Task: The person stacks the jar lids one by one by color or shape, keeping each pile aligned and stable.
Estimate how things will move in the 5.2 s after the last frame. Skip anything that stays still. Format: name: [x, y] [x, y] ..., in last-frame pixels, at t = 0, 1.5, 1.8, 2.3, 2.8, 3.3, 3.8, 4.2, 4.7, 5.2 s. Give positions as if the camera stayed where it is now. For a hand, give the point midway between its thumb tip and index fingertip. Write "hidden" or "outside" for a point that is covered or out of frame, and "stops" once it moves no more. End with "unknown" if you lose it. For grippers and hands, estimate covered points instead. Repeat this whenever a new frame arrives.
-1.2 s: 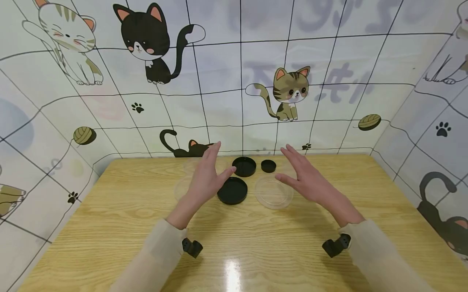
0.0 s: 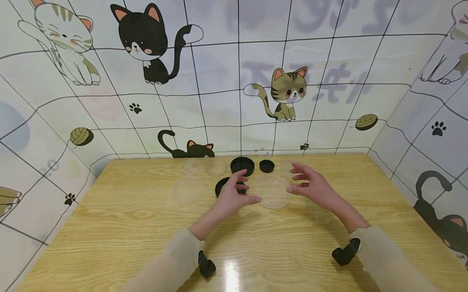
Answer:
large clear ridged lid: [273, 191] [274, 191] [276, 192] [278, 193] [282, 195] [283, 197] [283, 197] [283, 197] [285, 199] [279, 203]
left hand: [256, 183] [264, 198] [265, 197] [267, 199] [271, 201] [271, 199] [272, 199] [272, 199] [274, 202] [266, 207]
right hand: [293, 175] [294, 186] [295, 189] [296, 193] [299, 194] [300, 195] [299, 195] [300, 195] [302, 198] [297, 203]

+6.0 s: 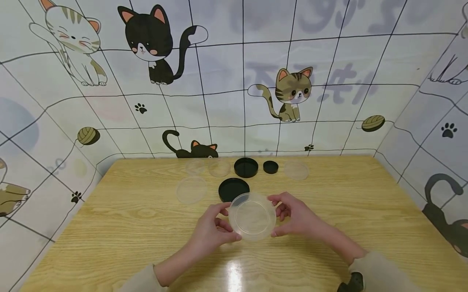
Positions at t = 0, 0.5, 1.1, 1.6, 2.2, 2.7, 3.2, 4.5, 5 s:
large clear ridged lid: [252, 216] [236, 228] [223, 235] [220, 232] stops
left hand: [239, 220] [223, 233] [209, 240] [207, 236] [205, 237] [198, 220] [178, 181] [172, 186] [175, 189]
right hand: [272, 216] [256, 228] [243, 233] [240, 230] [239, 230] [239, 214] [221, 186] [204, 183] [198, 188]

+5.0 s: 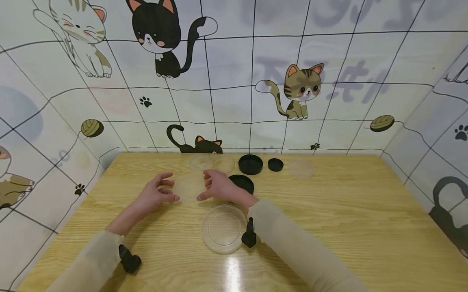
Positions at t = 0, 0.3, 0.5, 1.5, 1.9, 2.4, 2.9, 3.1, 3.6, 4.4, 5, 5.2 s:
medium-large translucent lid: [191, 189] [187, 191] [185, 192] [184, 192] [185, 193] [199, 199] [215, 219] [219, 223] [222, 226] stops
left hand: [178, 184] [177, 189] [176, 192] [176, 193] [176, 192] [187, 199] [204, 218] [208, 222] [210, 226] [210, 227] [213, 210] [220, 200]
right hand: [202, 185] [200, 190] [199, 191] [199, 192] [199, 190] [215, 197] [232, 216] [234, 221] [236, 224] [235, 223] [247, 209] [258, 201]

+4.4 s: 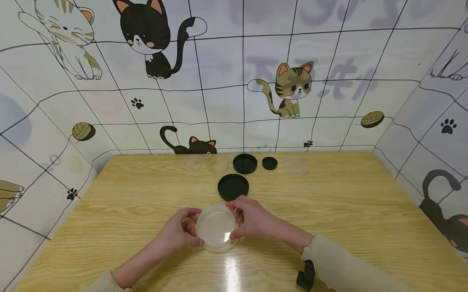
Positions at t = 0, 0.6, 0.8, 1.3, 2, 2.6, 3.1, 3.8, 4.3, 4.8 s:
medium translucent lid: [296, 166] [296, 166] [296, 166] [296, 166] [296, 166] [296, 166] [295, 168] [296, 171] [298, 175] [299, 178]
left hand: [205, 227] [207, 210] [214, 200] [248, 178] [283, 169] [289, 168] [291, 170] [292, 174] [293, 177] [293, 179]
right hand: [230, 222] [242, 208] [252, 199] [292, 170] [317, 160] [315, 162] [307, 164] [307, 170] [308, 175] [309, 178]

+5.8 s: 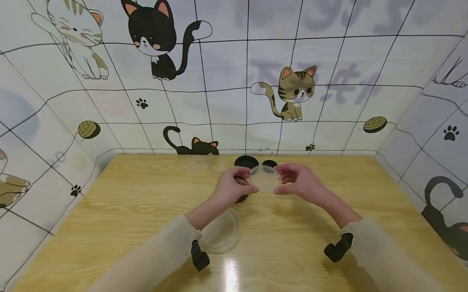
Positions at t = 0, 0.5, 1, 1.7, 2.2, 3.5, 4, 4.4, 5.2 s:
medium translucent lid: [265, 178] [232, 197] [216, 212] [214, 224] stops
left hand: [257, 180] [224, 200] [207, 215] [205, 228] [205, 229] [204, 223] [201, 192] [199, 176] [204, 166]
right hand: [278, 179] [245, 198] [229, 212] [225, 224] [225, 225] [228, 216] [246, 196] [252, 184] [235, 161]

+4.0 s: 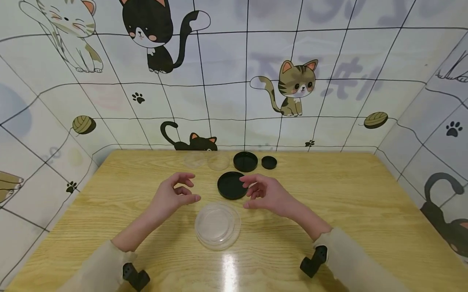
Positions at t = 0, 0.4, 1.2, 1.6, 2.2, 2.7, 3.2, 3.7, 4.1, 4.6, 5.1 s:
small clear lid: [218, 161] [218, 161] [218, 161] [218, 161] [216, 161] [211, 165] [208, 168] [208, 170] [207, 171] [207, 172] [210, 188]
left hand: [200, 188] [197, 172] [202, 162] [210, 163] [212, 163] [207, 166] [205, 171] [203, 173] [203, 173] [203, 174] [204, 191]
right hand: [245, 193] [251, 180] [234, 157] [227, 153] [223, 153] [222, 161] [219, 165] [217, 168] [216, 169] [217, 171] [222, 188]

